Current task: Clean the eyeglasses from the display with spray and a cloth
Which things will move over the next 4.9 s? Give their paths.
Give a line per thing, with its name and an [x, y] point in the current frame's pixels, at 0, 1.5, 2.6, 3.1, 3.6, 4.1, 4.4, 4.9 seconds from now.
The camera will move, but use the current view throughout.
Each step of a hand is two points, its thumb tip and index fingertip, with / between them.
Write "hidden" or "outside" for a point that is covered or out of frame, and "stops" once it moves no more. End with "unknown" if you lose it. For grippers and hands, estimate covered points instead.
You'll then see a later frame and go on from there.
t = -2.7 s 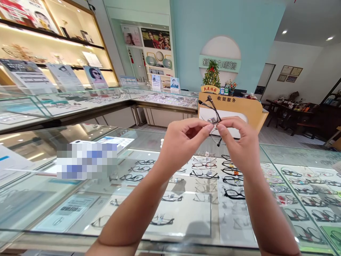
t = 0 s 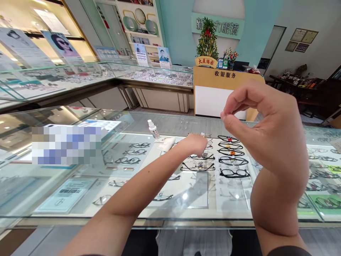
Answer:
black half-rim eyeglasses: [201, 156] hidden [205, 86] [208, 90] [201, 79] hidden hidden hidden
left hand: [198, 157]/[201, 155] [214, 101]/[205, 101] [212, 109]/[212, 101] [215, 111]/[215, 103] [211, 102]/[207, 95] [213, 104]/[203, 94] [213, 111]/[203, 98] [175, 99]/[173, 103]
right hand: [226, 114]/[229, 120] [200, 100]/[210, 114] [221, 88]/[250, 62] [221, 93]/[246, 53] [233, 99]/[238, 72] [211, 115]/[208, 93] [195, 119]/[193, 95] [199, 113]/[197, 115]

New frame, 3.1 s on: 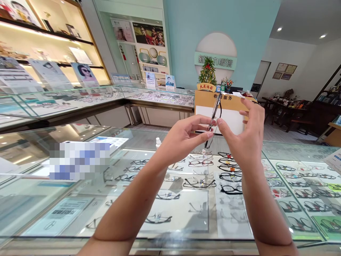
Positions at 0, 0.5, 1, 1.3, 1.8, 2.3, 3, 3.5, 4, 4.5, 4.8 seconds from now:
black half-rim eyeglasses: [213, 122] [207, 116] [207, 115] [208, 117] [210, 126] [213, 145] [204, 154] [199, 159] [211, 148] [208, 151] [210, 148]
small white spray bottle: [158, 143] [158, 143] [158, 143] [158, 143] [160, 144] [162, 144] [179, 153] [186, 154] [189, 162] [191, 163] [167, 140]
left hand: [216, 133]/[216, 126] [213, 126]/[209, 120] [214, 128]/[207, 119] [215, 133]/[206, 123] [183, 122]/[180, 124] [170, 141]/[166, 139] [179, 136]/[184, 155] [192, 145]/[187, 156] [200, 155]/[188, 162] [201, 155]/[193, 162] [174, 139]/[171, 139]
right hand: [220, 119]/[237, 94] [230, 123]/[232, 104] [212, 135]/[210, 119] [200, 139]/[199, 120] [203, 134]/[201, 135] [208, 146]/[206, 152] [201, 154]/[196, 161] [196, 158]/[192, 167] [208, 148]/[202, 157] [206, 150]/[200, 157] [207, 148]/[202, 156]

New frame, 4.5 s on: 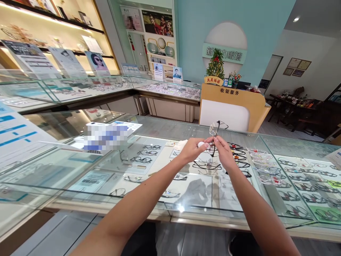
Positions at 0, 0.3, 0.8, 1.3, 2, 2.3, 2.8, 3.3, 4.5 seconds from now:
small white spray bottle: [201, 145] [178, 126] [165, 129] [165, 130] [168, 132] stops
cream cleaning cloth: [172, 144] [172, 144] [172, 144] [172, 144] [186, 148] [184, 147] [191, 135] [208, 139] [209, 144]
left hand: [208, 142]/[201, 148] [183, 128]/[181, 127] [169, 134]/[167, 129] [169, 134]/[162, 126] [186, 153]/[186, 149] [185, 152]/[183, 151] [185, 129]/[182, 131] [206, 138]/[199, 139] [215, 147]/[214, 145]
right hand: [214, 136]/[208, 144] [215, 135]/[210, 143] [213, 135]/[208, 143] [214, 135]/[208, 142] [214, 135]/[208, 142] [214, 135]/[207, 143] [214, 135]/[210, 142] [217, 133]/[212, 137] [213, 137]/[213, 140]

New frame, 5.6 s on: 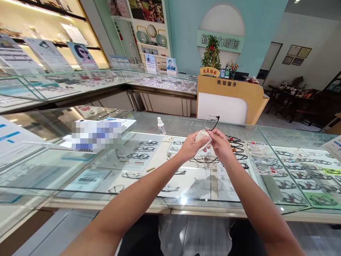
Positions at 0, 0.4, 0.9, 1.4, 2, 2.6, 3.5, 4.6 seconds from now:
black half-rim eyeglasses: [212, 131] [213, 129] [211, 132] [210, 132] [205, 136] [203, 136] [204, 136] [214, 131]
cream cleaning cloth: [203, 139] [206, 139] [202, 139] [196, 129] [198, 131] [195, 131] [197, 131] [182, 138]
left hand: [210, 136]/[209, 137] [211, 140]/[209, 142] [209, 135]/[205, 144] [192, 119]/[198, 130] [202, 133]/[204, 133] [198, 125]/[198, 134] [201, 134]/[199, 133] [183, 125]/[183, 126]
right hand: [207, 131]/[211, 136] [210, 129]/[212, 134] [208, 130]/[209, 135] [207, 132]/[209, 137] [202, 136]/[205, 142] [199, 137]/[203, 143] [201, 135]/[204, 142] [212, 129]/[213, 135]

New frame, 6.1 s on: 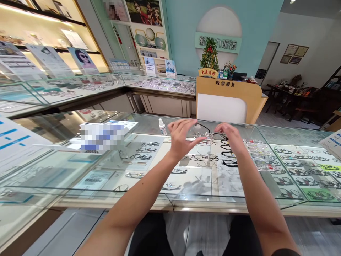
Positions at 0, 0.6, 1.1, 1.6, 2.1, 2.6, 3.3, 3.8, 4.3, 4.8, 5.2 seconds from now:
black half-rim eyeglasses: [211, 133] [208, 83] [214, 82] [217, 85] [216, 84] [216, 84] [219, 86] [214, 84] [217, 85] [222, 87] [219, 88]
left hand: [207, 136]/[197, 122] [199, 92]/[169, 61] [202, 94]/[184, 64] [206, 97]/[187, 72] [204, 98]/[186, 70] [205, 100]/[186, 67] [209, 102]/[189, 76] [204, 98]/[185, 72] [206, 98]/[188, 72] [211, 102]/[192, 76] [208, 102]/[189, 75]
right hand: [220, 125]/[217, 132] [219, 97]/[236, 69] [228, 96]/[243, 74] [227, 98]/[240, 81] [228, 99]/[240, 78] [229, 99]/[240, 77] [232, 98]/[239, 77] [241, 93]/[240, 80] [247, 88]/[241, 83] stops

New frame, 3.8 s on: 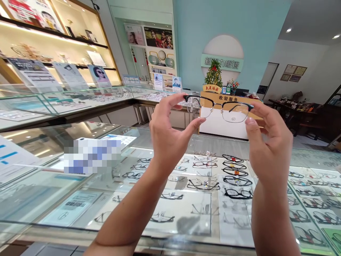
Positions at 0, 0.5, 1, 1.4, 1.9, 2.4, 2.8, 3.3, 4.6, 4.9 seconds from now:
black half-rim eyeglasses: [217, 107] [220, 110] [225, 112] [222, 112] [219, 111] [216, 111] [219, 111] [216, 109] [217, 111] [219, 111]
left hand: [205, 121]/[186, 95] [208, 122]/[188, 96] [213, 126]/[193, 100] [210, 126]/[190, 98] [208, 124]/[191, 96] [211, 124]/[189, 96] [214, 123]/[189, 98] [210, 121]/[187, 96] [212, 122]/[188, 98] [212, 124]/[189, 99]
right hand: [248, 119]/[246, 104] [255, 115]/[247, 107] [255, 113]/[247, 107] [256, 114]/[249, 109] [254, 113]/[249, 110] [250, 112]/[247, 109] [250, 111]/[246, 106] [248, 110]/[246, 108] [253, 110]/[248, 108] [254, 110]/[248, 108]

